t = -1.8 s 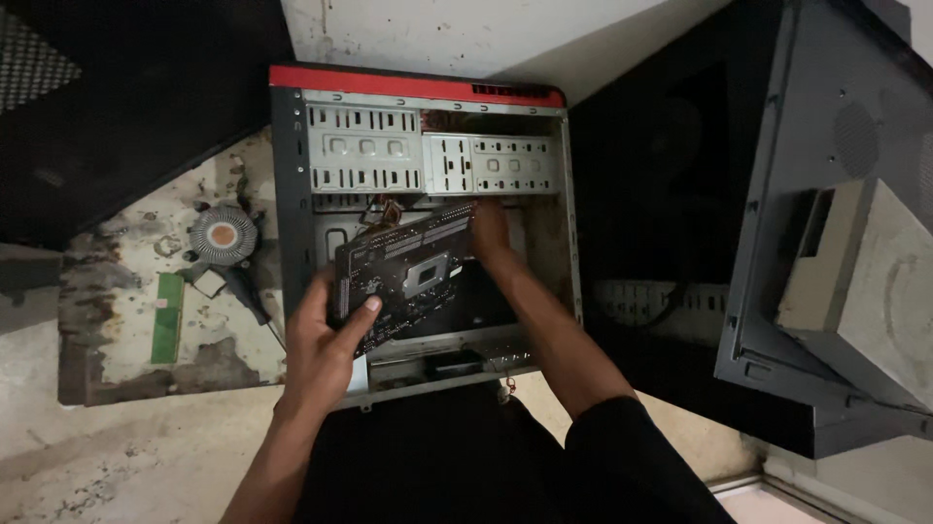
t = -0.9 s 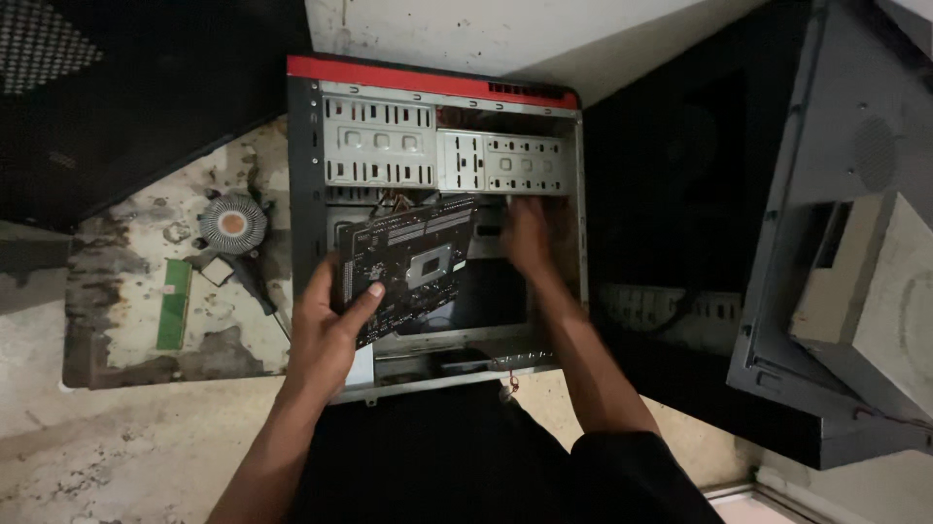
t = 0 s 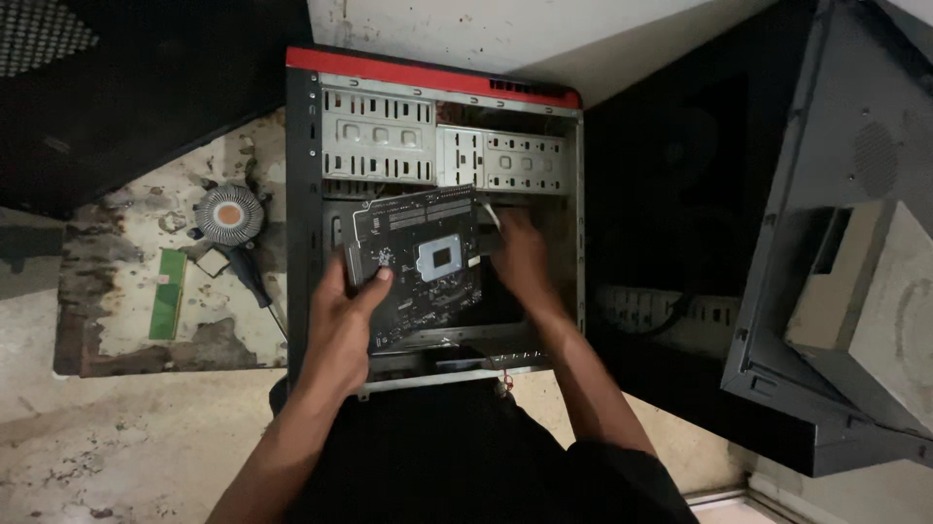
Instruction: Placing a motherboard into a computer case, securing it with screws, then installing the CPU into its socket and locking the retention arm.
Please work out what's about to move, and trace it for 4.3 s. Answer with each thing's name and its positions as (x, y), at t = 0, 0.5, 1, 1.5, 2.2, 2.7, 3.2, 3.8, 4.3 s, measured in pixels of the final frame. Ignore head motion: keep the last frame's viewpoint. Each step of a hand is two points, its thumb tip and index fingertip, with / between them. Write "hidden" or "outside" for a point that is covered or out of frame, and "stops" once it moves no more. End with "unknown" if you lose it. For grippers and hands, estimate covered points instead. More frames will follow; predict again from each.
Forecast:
black motherboard: (418, 265) (475, 293) (502, 268) (463, 286) (387, 270) (433, 256) (468, 278) (453, 286) (436, 291)
red and white toothbrush: (497, 223) (556, 278) (591, 245) (495, 198) (496, 330) (545, 305) (549, 252) (520, 261) (490, 269)
left hand: (394, 267)/(386, 249) (427, 303)/(473, 290) (458, 312)/(468, 283) (398, 270)/(403, 244) (341, 315)/(320, 276) (393, 296)/(394, 260) (426, 302)/(403, 259) (417, 306)/(394, 283) (408, 319)/(386, 312)
right hand: (498, 251)/(493, 220) (563, 243)/(538, 279) (544, 248)/(544, 230) (466, 227)/(484, 228) (482, 361)/(492, 358) (513, 312)/(518, 308) (516, 255)/(528, 269) (503, 271)/(511, 262) (487, 280)/(491, 293)

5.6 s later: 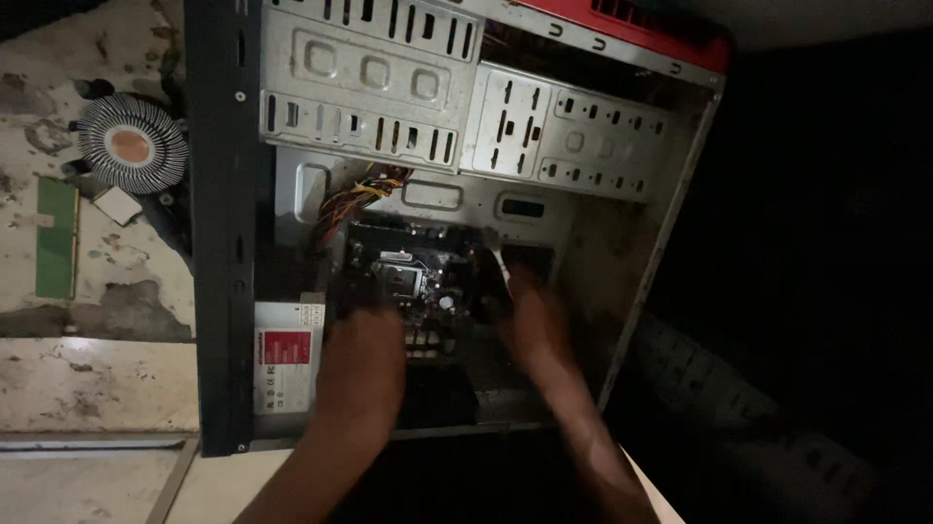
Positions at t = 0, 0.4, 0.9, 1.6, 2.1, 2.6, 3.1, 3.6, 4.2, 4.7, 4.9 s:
black motherboard: (414, 288) (410, 295) (457, 250) (583, 217) hidden hidden hidden (578, 165) (468, 269) (419, 292) (425, 278)
red and white toothbrush: (504, 274) (466, 285) (470, 274) hidden hidden hidden hidden hidden hidden hidden (496, 341)
left hand: (366, 351)/(385, 354) (358, 384)/(386, 374) (357, 450)/(364, 401) (500, 347)/(500, 301) (522, 326)/(533, 294) (522, 352)/(546, 322) (497, 356)/(518, 317) (380, 354)/(392, 318) (523, 226)/(514, 219) (464, 234)/(465, 231) (482, 246)/(465, 241)
right hand: (494, 305)/(502, 272) (463, 299)/(453, 279) (492, 307)/(475, 290) (558, 253)/(546, 217) (581, 239)/(572, 204) (607, 229)/(602, 194) (606, 205)/(605, 170) (570, 195)/(567, 185) (470, 316)/(488, 308) (482, 344)/(472, 335) (486, 372)/(486, 343)

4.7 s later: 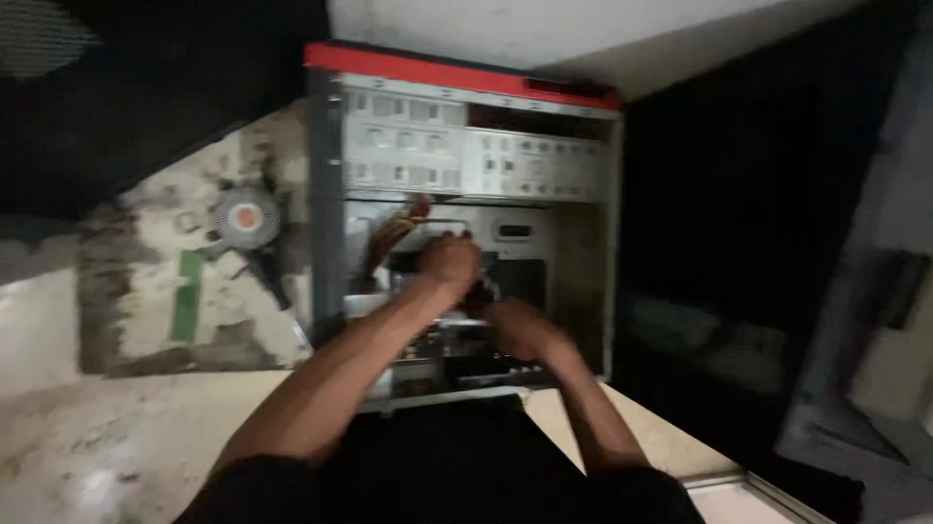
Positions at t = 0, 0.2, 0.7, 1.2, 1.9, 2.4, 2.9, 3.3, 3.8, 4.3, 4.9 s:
red and white toothbrush: hidden (497, 319) (491, 297) (225, 366) (245, 310) stops
black-handled screwdriver: (280, 295) (280, 295) (280, 295) (280, 295) (281, 289) (408, 351) (547, 320) (520, 335) (455, 366) (475, 379) (470, 413)
small metal screw: hidden hidden hidden hidden hidden hidden hidden hidden (316, 350) (343, 345) (375, 350)
left hand: (467, 257)/(467, 258) (482, 274)/(468, 274) (449, 317)/(475, 245) (270, 395)/(239, 346) (252, 301)/(258, 297) (382, 423)/(359, 382) (147, 291)/(149, 289) (155, 285)/(155, 282) (316, 354)/(309, 347) (339, 351)/(338, 339) (373, 360)/(375, 348)
right hand: (491, 337)/(482, 334) (494, 340)/(492, 325) (468, 289)/(457, 268) (313, 408)/(310, 327) (419, 370)/(414, 344) (365, 390)/(360, 335) (560, 337)/(583, 321) (536, 363)/(558, 347) (481, 400)/(507, 383) (499, 420)/(525, 406) (520, 428)/(517, 463)

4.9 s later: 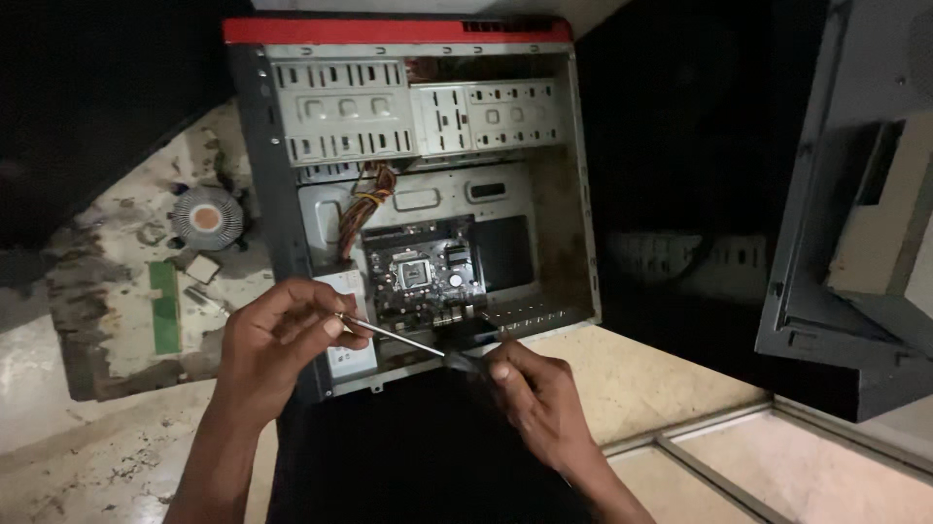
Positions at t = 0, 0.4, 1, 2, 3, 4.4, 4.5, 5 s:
black-handled screwdriver: (450, 358) (497, 336) (542, 279) (504, 236) (494, 224) (479, 209) stops
small metal screw: (338, 314) (399, 289) (466, 250) hidden hidden hidden hidden hidden
left hand: (338, 324)/(339, 313) (401, 297)/(404, 291) (457, 259)/(457, 244) (445, 228)/(435, 206) (439, 220)/(433, 203) (482, 225)/(482, 190) (475, 234)/(486, 178) (495, 223)/(495, 196)
right hand: (497, 359)/(505, 395) (516, 359)/(520, 345) (567, 294)/(558, 290) (506, 233)/(524, 230) (499, 230)/(500, 204) (476, 206)/(499, 195) (470, 206)/(502, 191) (477, 221)/(488, 191)

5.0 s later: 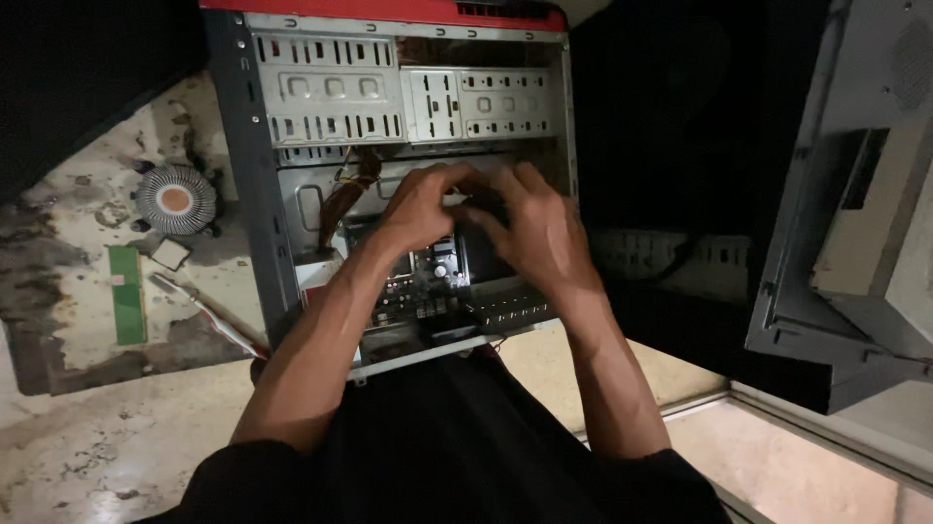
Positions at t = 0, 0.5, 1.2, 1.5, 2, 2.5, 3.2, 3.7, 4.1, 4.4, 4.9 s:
black-handled screwdriver: (469, 201) (474, 205) (471, 207) (471, 203) (466, 202) (465, 204) (468, 201) (467, 200) (466, 202) (497, 226) (494, 254)
left hand: (486, 214)/(486, 187) (487, 215)/(492, 189) (492, 222)/(494, 192) (496, 212)/(495, 186) (483, 203)/(487, 189) (478, 211)/(484, 189) (480, 218)/(480, 187) (467, 216)/(473, 184) (468, 218)/(472, 191) (418, 215)/(419, 170) (52, 295)/(57, 277)
right hand: (469, 211)/(482, 182) (479, 209)/(502, 199) (474, 210)/(489, 191) (477, 189)/(503, 198) (474, 201)/(496, 209) (462, 200)/(494, 212) (481, 223)/(486, 200) (467, 217)/(489, 210) (467, 217)/(493, 214) (481, 220)/(511, 211) (525, 289)/(526, 271)

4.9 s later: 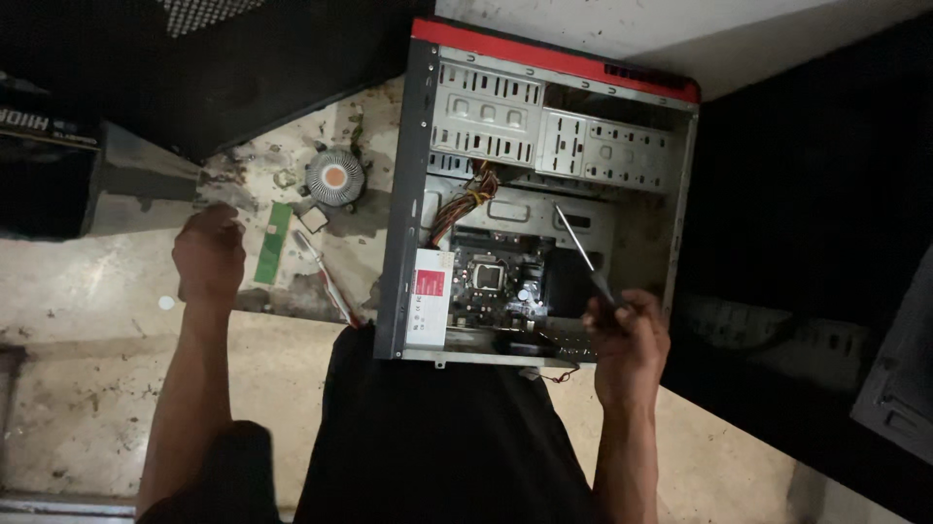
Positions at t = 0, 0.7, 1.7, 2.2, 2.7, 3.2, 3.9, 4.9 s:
black-handled screwdriver: (596, 277) (575, 275) (541, 272) (518, 290) (530, 293) (534, 299) (552, 302) (546, 297)
small metal screw: hidden hidden hidden (427, 248) (437, 246) (453, 257) (472, 251) (464, 248)
left hand: (230, 225)/(237, 213) (247, 224)/(251, 222) (283, 218)/(281, 208) (416, 256)/(420, 236) (428, 251)/(434, 237) (441, 248)/(452, 236) (462, 252)/(470, 244) (452, 247)/(461, 237)
right hand: (619, 315)/(623, 299) (600, 311)/(604, 292) (576, 305)/(572, 289) (561, 323)/(565, 296) (566, 326)/(571, 299) (576, 317)/(556, 312) (607, 328)/(592, 316) (594, 324)/(579, 306)

